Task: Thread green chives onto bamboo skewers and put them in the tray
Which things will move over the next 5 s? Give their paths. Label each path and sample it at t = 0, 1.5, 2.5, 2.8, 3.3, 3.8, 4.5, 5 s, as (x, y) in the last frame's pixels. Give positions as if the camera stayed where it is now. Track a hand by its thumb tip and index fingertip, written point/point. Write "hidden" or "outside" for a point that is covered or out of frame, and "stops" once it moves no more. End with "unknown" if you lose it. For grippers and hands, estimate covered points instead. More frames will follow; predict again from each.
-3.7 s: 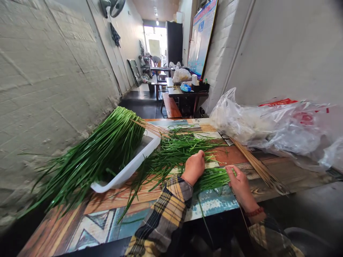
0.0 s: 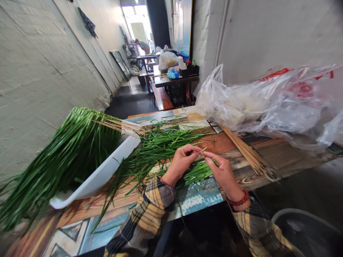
left hand: (201, 153)/(203, 153) (199, 153)/(202, 155) (191, 155)/(193, 155) (193, 153)/(196, 153) (199, 153)/(201, 154) stops
right hand: (206, 159)/(200, 154) (206, 158)/(205, 148) (206, 157)/(205, 155) (205, 157)/(203, 156) stops

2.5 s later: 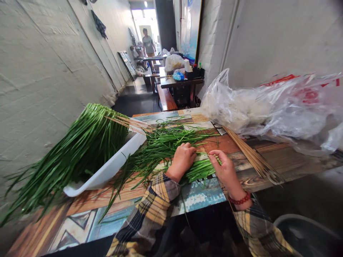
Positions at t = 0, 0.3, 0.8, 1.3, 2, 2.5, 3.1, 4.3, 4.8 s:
left hand: (195, 154)/(197, 154) (198, 152)/(201, 152) (204, 152)/(206, 153) (203, 152)/(206, 152) (203, 152)/(206, 152) (204, 154)/(206, 155) (204, 156)/(207, 157) (195, 149)/(196, 151) (195, 148)/(197, 149)

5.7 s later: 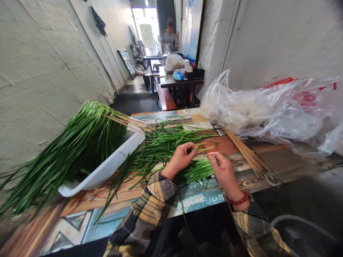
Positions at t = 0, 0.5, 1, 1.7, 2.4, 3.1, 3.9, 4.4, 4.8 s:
bamboo skewer threaded with green chives: (200, 170) (201, 170) (202, 171) (202, 171) (202, 171) (203, 171) (205, 170) (206, 168) (206, 166)
green chive stalk: (199, 150) (202, 154) (203, 153) (203, 152) (202, 153) (203, 153) (206, 154) hidden hidden
left hand: (197, 151)/(198, 153) (197, 157)/(202, 156) (203, 153)/(205, 156) (201, 153)/(203, 156) (201, 154)/(204, 156) (201, 154)/(204, 156) (205, 155)/(207, 158) (202, 156)/(206, 157) (202, 154)/(204, 157)
right hand: (210, 157)/(206, 157) (210, 157)/(206, 154) (210, 157)/(205, 154) (209, 158)/(204, 154) (209, 157)/(204, 155) (209, 157)/(204, 156) (209, 156)/(209, 153) (208, 157)/(208, 153) (219, 153)/(209, 156)

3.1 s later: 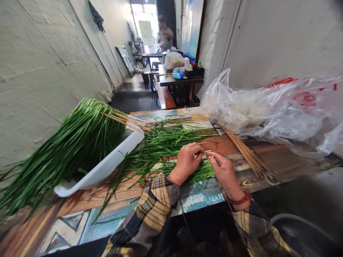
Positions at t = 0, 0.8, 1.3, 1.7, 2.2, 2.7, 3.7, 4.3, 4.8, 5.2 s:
right hand: (209, 157)/(204, 155) (210, 156)/(208, 152) (208, 156)/(208, 153) (219, 152)/(209, 155) (212, 155)/(209, 159) (212, 155)/(209, 159) (211, 155)/(208, 157) (208, 156)/(204, 156) stops

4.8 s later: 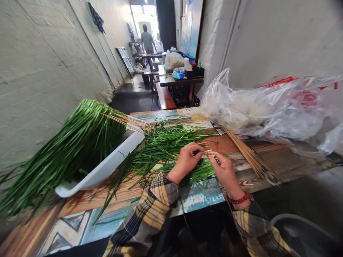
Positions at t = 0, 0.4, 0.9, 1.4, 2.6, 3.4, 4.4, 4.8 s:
left hand: (202, 152)/(205, 154) (202, 152)/(205, 154) (202, 152)/(205, 154) (202, 153)/(205, 155) (204, 155)/(203, 160) (203, 153)/(203, 158) (193, 154)/(194, 156) (205, 158)/(208, 158)
right hand: (208, 156)/(204, 155) (208, 157)/(204, 155) (209, 157)/(204, 155) (208, 157)/(204, 156) (220, 152)/(208, 154) (218, 151)/(208, 158) (213, 160)/(210, 164) (213, 161)/(209, 161)

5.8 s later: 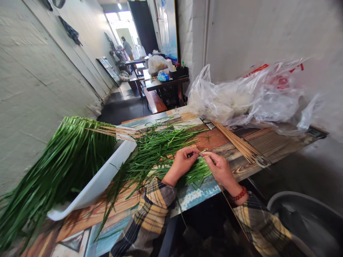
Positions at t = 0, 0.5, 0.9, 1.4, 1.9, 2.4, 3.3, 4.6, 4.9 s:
green chive stalk: hidden hidden hidden hidden hidden hidden (189, 146) (198, 154) (198, 154)
left hand: (198, 154)/(201, 155) (199, 154)/(201, 155) (196, 154)/(199, 155) (198, 155)/(200, 159) (199, 157)/(202, 160) (182, 147)/(186, 147) (187, 150)/(188, 152) (196, 155)/(198, 157) (196, 154)/(198, 157)
right hand: (206, 157)/(200, 156) (206, 157)/(200, 156) (205, 157)/(200, 157) (205, 157)/(202, 149) (205, 156)/(204, 155) (205, 155)/(202, 155) (204, 157)/(200, 157) stops

